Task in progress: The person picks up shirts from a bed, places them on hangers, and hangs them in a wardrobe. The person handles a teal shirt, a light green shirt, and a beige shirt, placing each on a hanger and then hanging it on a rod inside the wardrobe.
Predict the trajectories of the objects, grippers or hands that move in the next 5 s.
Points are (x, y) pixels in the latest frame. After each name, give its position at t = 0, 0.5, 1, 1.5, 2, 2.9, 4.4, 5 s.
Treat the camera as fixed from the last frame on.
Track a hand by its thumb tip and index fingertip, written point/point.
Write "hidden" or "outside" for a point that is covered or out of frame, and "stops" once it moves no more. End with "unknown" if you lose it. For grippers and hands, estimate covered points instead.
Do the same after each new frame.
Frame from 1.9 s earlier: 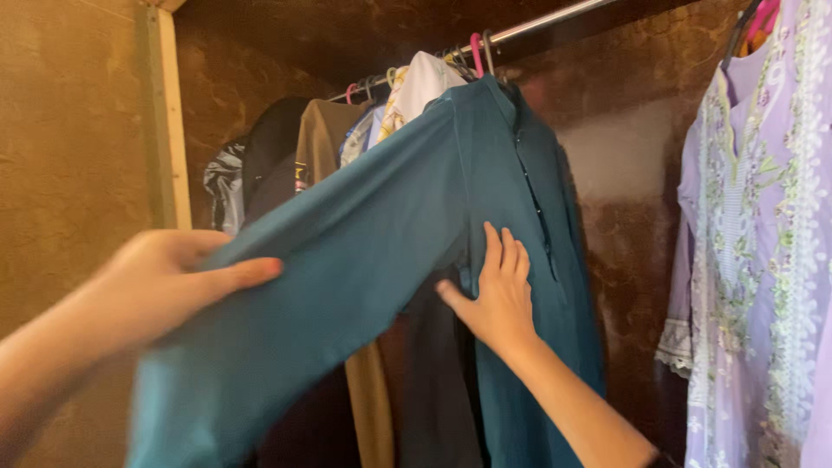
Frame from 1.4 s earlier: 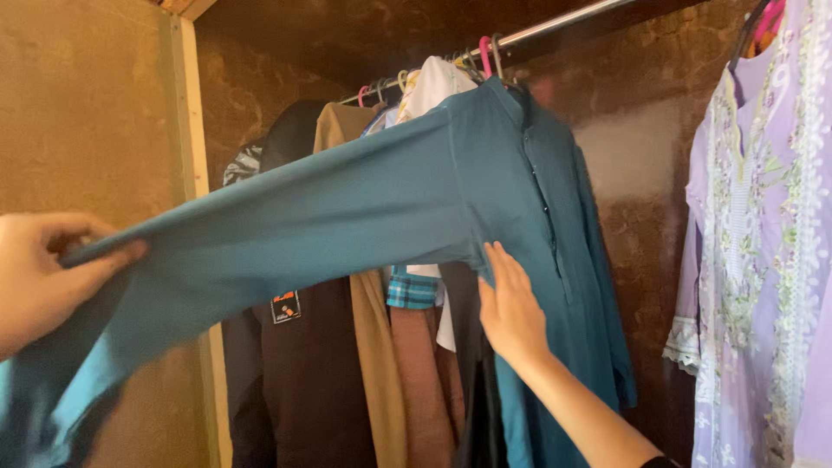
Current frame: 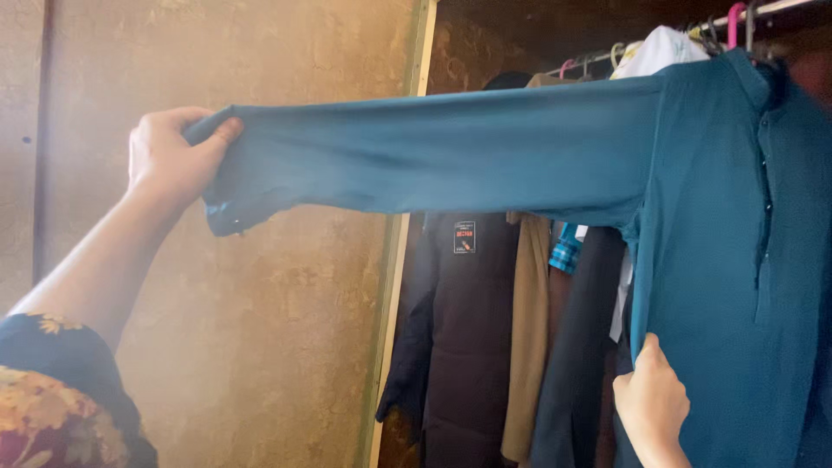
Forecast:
teal long-sleeved shirt: (722, 299) (673, 291) (754, 323) outside outside outside outside outside
left hand: (235, 128)/(223, 126) (280, 245)/(253, 243) (600, 428)/(588, 420) (740, 440)/(709, 418) outside/(720, 442) outside/(711, 445) outside outside
right hand: (634, 373)/(643, 346) (610, 373)/(626, 352) (671, 429)/(681, 420) outside outside outside outside outside

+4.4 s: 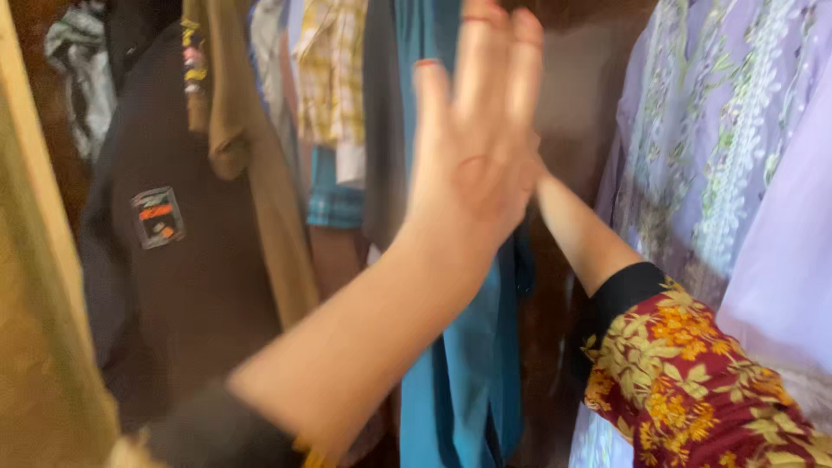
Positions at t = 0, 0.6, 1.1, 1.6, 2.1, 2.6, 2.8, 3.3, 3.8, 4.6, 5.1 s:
teal long-sleeved shirt: (468, 319) (504, 203) (489, 206) (477, 182) (479, 205) (475, 229) (465, 240) (458, 234) (459, 213) (517, 306) hidden
left hand: (511, 162)/(499, 52) (509, 132)/(504, 79) (515, 139)/(515, 85) (490, 114)/(485, 62) (503, 148)/(490, 73) (491, 164)/(482, 102) (487, 175)/(477, 118) (472, 205)/(464, 135) (471, 246)/(469, 168) (624, 407)/(658, 410) outside
right hand: (509, 133)/(537, 134) (530, 157)/(547, 167) (517, 107)/(534, 92) (506, 84)/(508, 80) (507, 160)/(501, 171) (509, 185)/(510, 200) (505, 201)/(506, 216) (457, 298)/(459, 299) (510, 362)/(491, 361) outside unknown

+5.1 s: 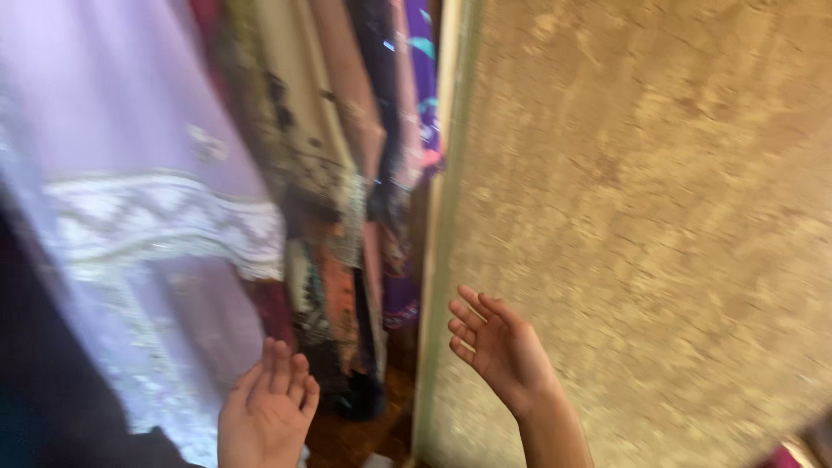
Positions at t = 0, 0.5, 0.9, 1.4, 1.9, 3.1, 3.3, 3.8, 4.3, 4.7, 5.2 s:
left hand: (257, 363)/(271, 342) (423, 335)/(432, 324) (516, 359)/(514, 359) outside outside outside outside outside outside outside outside
right hand: (484, 298)/(458, 290) (685, 369)/(672, 360) outside outside unknown

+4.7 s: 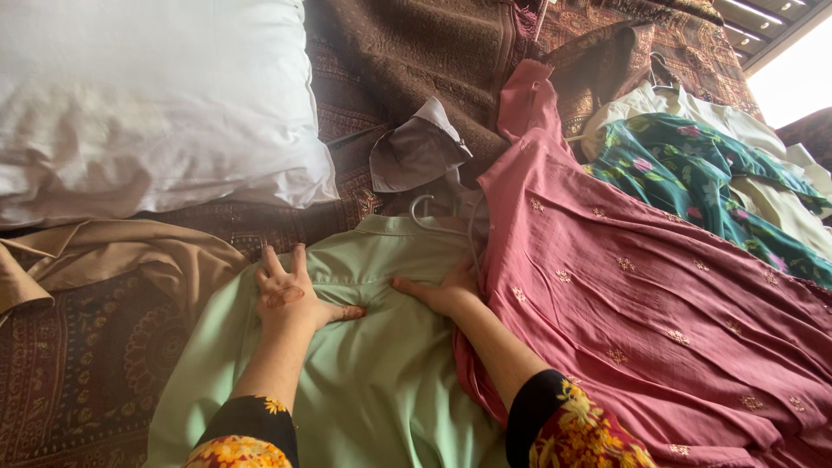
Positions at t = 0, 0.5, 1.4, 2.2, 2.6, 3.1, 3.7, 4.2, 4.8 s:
light green shirt on a grey hanger: (377, 383) (378, 386) (378, 454) outside outside hidden hidden hidden hidden
left hand: (359, 318)/(295, 240) (359, 332)/(290, 250) (350, 399)/(278, 390) outside/(111, 444) outside unknown
right hand: (396, 285)/(473, 249) (393, 296)/(472, 257) (470, 366)/(453, 363) (299, 448)/(378, 458) unknown

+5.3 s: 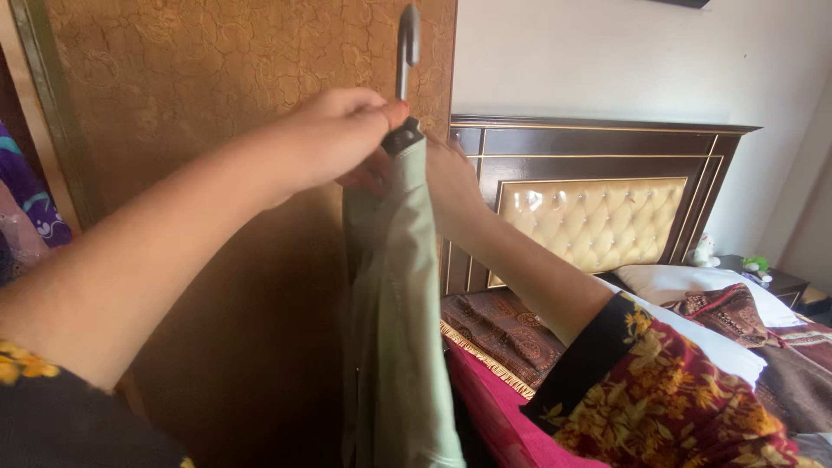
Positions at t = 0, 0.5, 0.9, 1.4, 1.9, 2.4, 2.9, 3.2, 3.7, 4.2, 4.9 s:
light green shirt on a grey hanger: (397, 351) (407, 353) (390, 325) (393, 316) (404, 304) (381, 307) (372, 310) (369, 298) (333, 302) (340, 321) (346, 343)
left hand: (404, 116)/(398, 141) (406, 104)/(398, 94) (395, 72)/(374, 79) (396, 82)/(375, 79) (371, 103)/(351, 94) (380, 81)/(362, 58) (368, 67)/(347, 69) (352, 66)/(334, 62) (311, 61)/(292, 61) (285, 60)/(266, 60) (304, 66)/(282, 82)
right hand: (391, 185)/(395, 165) (422, 149)/(412, 138) (616, 180)/(548, 209) (587, 179)/(580, 195) (570, 164)/(572, 157) (584, 185)/(576, 174) (564, 162)/(564, 164) (568, 153)/(582, 176) (529, 273)/(519, 280) (573, 227)/(574, 245) (567, 277)/(581, 271)

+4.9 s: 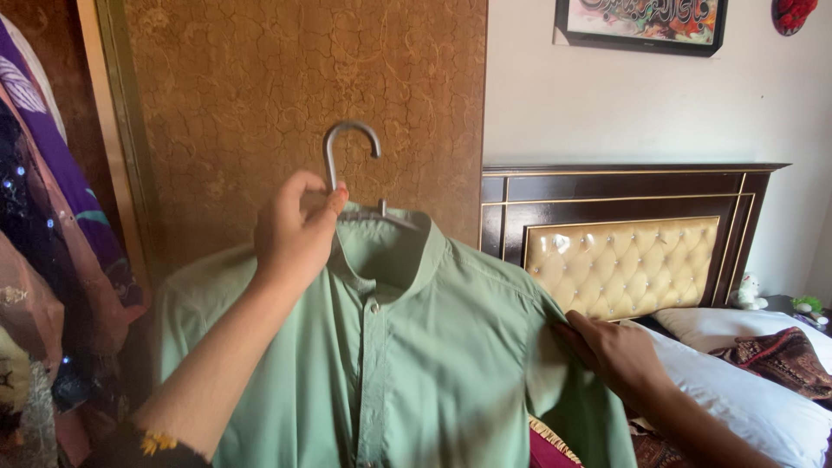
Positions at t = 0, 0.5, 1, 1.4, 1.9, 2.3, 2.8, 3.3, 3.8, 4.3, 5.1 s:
light green shirt on a grey hanger: (370, 390) (360, 416) (378, 433) (399, 434) (415, 435) (377, 455) (350, 455) (329, 397) (334, 351) (353, 323) (338, 337)
left hand: (343, 193)/(328, 202) (368, 201)/(344, 202) (370, 209)/(351, 213) (385, 205)/(364, 209) (358, 207)/(343, 205) (323, 225)/(309, 204) (307, 204)/(288, 175) (259, 211)/(238, 167) (242, 163)/(219, 120) (253, 158)/(226, 111) (281, 164)/(278, 153)
right hand: (561, 335)/(574, 330) (472, 277)/(470, 267) (393, 240)/(384, 271) (392, 231)/(386, 258) (394, 197)/(358, 218) (378, 188)/(335, 227) (327, 196)/(311, 208) (301, 176)/(297, 194) (336, 107)/(318, 148) (357, 103)/(349, 135) (301, 154)/(315, 179)

